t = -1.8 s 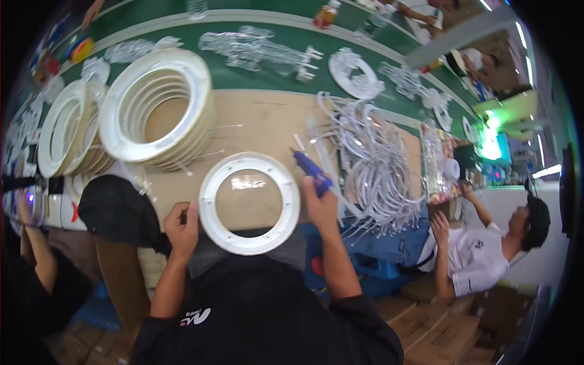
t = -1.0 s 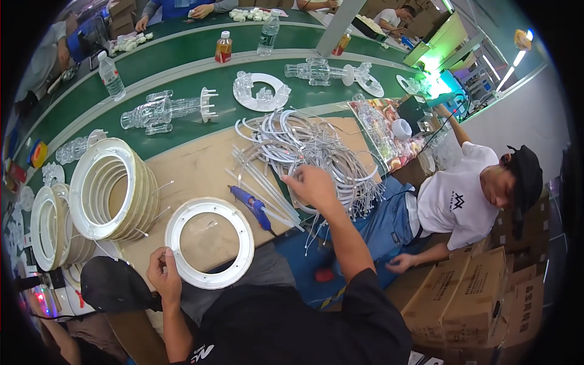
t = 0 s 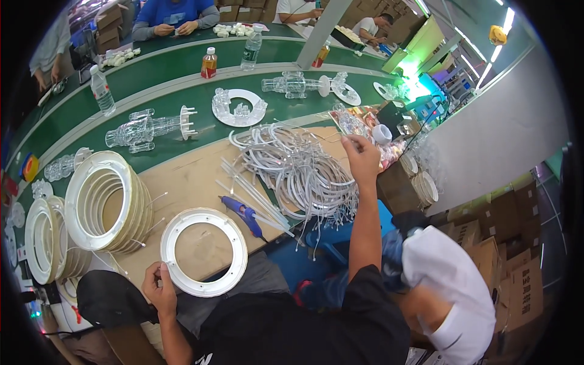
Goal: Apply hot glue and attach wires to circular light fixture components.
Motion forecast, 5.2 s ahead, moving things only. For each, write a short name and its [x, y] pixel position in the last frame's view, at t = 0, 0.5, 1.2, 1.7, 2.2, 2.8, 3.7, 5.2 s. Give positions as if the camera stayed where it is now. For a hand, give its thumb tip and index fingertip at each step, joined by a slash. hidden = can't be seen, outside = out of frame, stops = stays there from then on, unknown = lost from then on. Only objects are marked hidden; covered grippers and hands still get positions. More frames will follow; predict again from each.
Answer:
white circular light fixture ring: [203, 252] [204, 251] [205, 253] [205, 252] [205, 251] [188, 264] [188, 264] [200, 252]
white LED strip with wire lead: hidden hidden hidden [299, 125] [375, 175] [232, 228] [186, 294] [203, 250]
left hand: [161, 265]/[161, 264] [168, 265]/[167, 263] [168, 266]/[166, 264] [170, 265]/[168, 263] [172, 266]/[171, 264] [237, 266]/[226, 236] [168, 315]/[181, 301] [176, 259]/[172, 258]
right hand: [343, 139]/[344, 139] [334, 117]/[336, 117] [296, 143]/[306, 141] [299, 125]/[306, 127] [368, 138]/[371, 141] [228, 232]/[228, 226] [203, 304]/[190, 285] [233, 233]/[232, 224]

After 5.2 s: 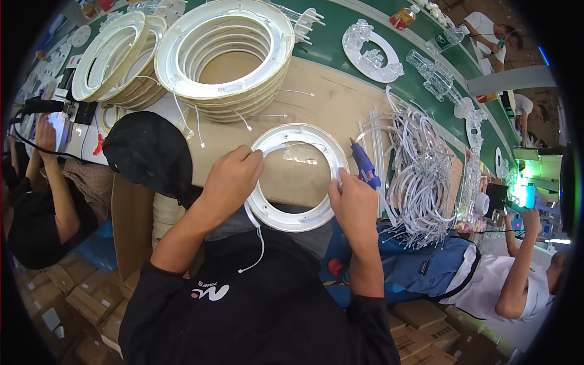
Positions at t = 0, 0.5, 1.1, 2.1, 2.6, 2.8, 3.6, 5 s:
blue hot glue gun: [364, 165] [364, 165] [364, 165] [364, 165] [364, 165] [364, 165] [364, 165] [313, 161]
left hand: [262, 163]/[258, 159] [266, 156]/[263, 152] [265, 155]/[263, 153] [264, 159]/[272, 140] [278, 167]/[281, 138] [271, 179]/[279, 136] [256, 200]/[275, 139] [242, 137]/[243, 134]
right hand: [336, 182]/[341, 172] [335, 178]/[337, 163] [333, 176]/[335, 163] [326, 176]/[334, 161] [324, 177]/[332, 161] [323, 177]/[332, 160] [334, 204]/[341, 202] [303, 171]/[311, 163]

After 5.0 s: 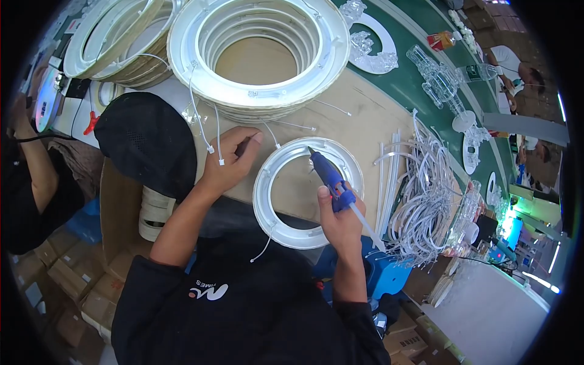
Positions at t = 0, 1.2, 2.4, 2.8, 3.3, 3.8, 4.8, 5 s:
blue hot glue gun: [332, 181] [333, 182] [330, 184] [331, 184] [332, 188] [332, 187] [319, 194] [320, 193]
left hand: [257, 138]/[258, 135] [259, 139]/[258, 135] [278, 143]/[282, 135] [277, 144]/[280, 137] [276, 144]/[279, 136] [278, 147]/[282, 138] [241, 158]/[238, 162] [244, 156]/[237, 169]
right hand: [319, 188]/[326, 178] [320, 190]/[327, 182] [319, 194]/[326, 183] [319, 193]/[327, 182] [321, 196]/[328, 185] [321, 196]/[327, 189] [310, 206]/[321, 214] [311, 203]/[321, 211]

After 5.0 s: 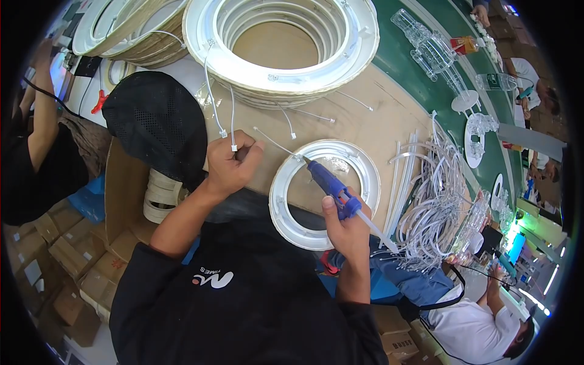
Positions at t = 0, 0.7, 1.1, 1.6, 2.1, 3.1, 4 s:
blue hot glue gun: [333, 187] [335, 191] [335, 191] [335, 195] [356, 199] [356, 182] [356, 186]
left hand: [257, 143]/[248, 156] [257, 139]/[250, 151] [255, 144]/[249, 156] [277, 204]/[276, 166] [302, 153]/[307, 131] [296, 140]/[299, 132] [295, 139]/[298, 131]
right hand: [323, 197]/[332, 206] [327, 201]/[334, 209] [327, 200]/[336, 210] [328, 205]/[332, 209] [349, 209]/[349, 209] [344, 189]/[350, 181] [348, 191]/[350, 202]

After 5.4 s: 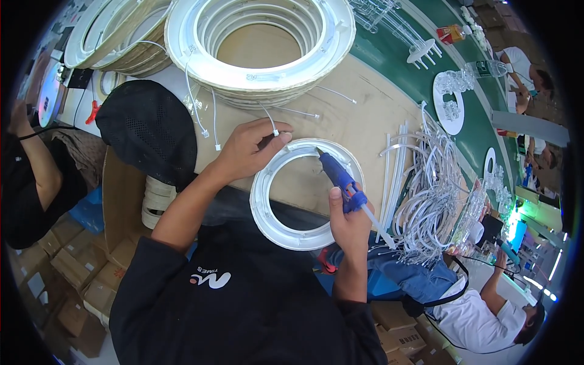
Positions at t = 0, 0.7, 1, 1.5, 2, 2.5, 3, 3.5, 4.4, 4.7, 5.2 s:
blue hot glue gun: [342, 180] [343, 184] [343, 185] [334, 197] [309, 200] [304, 197] [308, 200] [310, 200] [322, 204] [306, 199] [305, 198]
left hand: [285, 139]/[287, 131] [285, 139]/[288, 131] [286, 141]/[288, 133] [278, 161]/[296, 138] [281, 158]/[295, 138] stops
right hand: [331, 188]/[337, 187] [333, 190]/[335, 194] [334, 191]/[337, 195] [326, 210]/[333, 217] [299, 213]/[317, 218] [293, 208]/[312, 214] [298, 211]/[317, 219] [299, 210]/[317, 218] [313, 217]/[321, 216] [295, 213]/[311, 210] [293, 211]/[312, 214]

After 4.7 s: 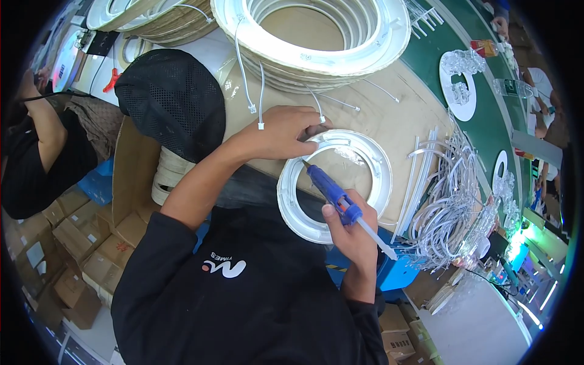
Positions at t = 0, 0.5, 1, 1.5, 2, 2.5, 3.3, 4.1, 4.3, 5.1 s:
white circular light fixture ring: [334, 186] [335, 187] [335, 187] [335, 187] [335, 187] [334, 187] [331, 184] [368, 193] outside outside
blue hot glue gun: [333, 193] [333, 191] [332, 189] [336, 190] [339, 194] [362, 197] [333, 207] [402, 157] [408, 181] [415, 183]
white LED strip with wire lead: [334, 186] [335, 187] [334, 187] [334, 186] [335, 186] [334, 187] [332, 186] [367, 192] outside hidden
left hand: [312, 146]/[328, 128] [314, 147]/[329, 129] [313, 148]/[328, 128] [313, 148]/[328, 128] [313, 148]/[328, 127] [319, 147]/[329, 127] [317, 137]/[322, 124] [206, 134]/[250, 54] outside [146, 177]/[168, 161]
right hand: [322, 205]/[336, 204] [321, 203]/[337, 208] [321, 199]/[336, 205] [325, 200]/[340, 206] [327, 203]/[343, 209] [353, 211]/[352, 202] [328, 218]/[334, 206] [384, 185]/[387, 175] [405, 186]/[393, 181] [411, 185]/[399, 181]

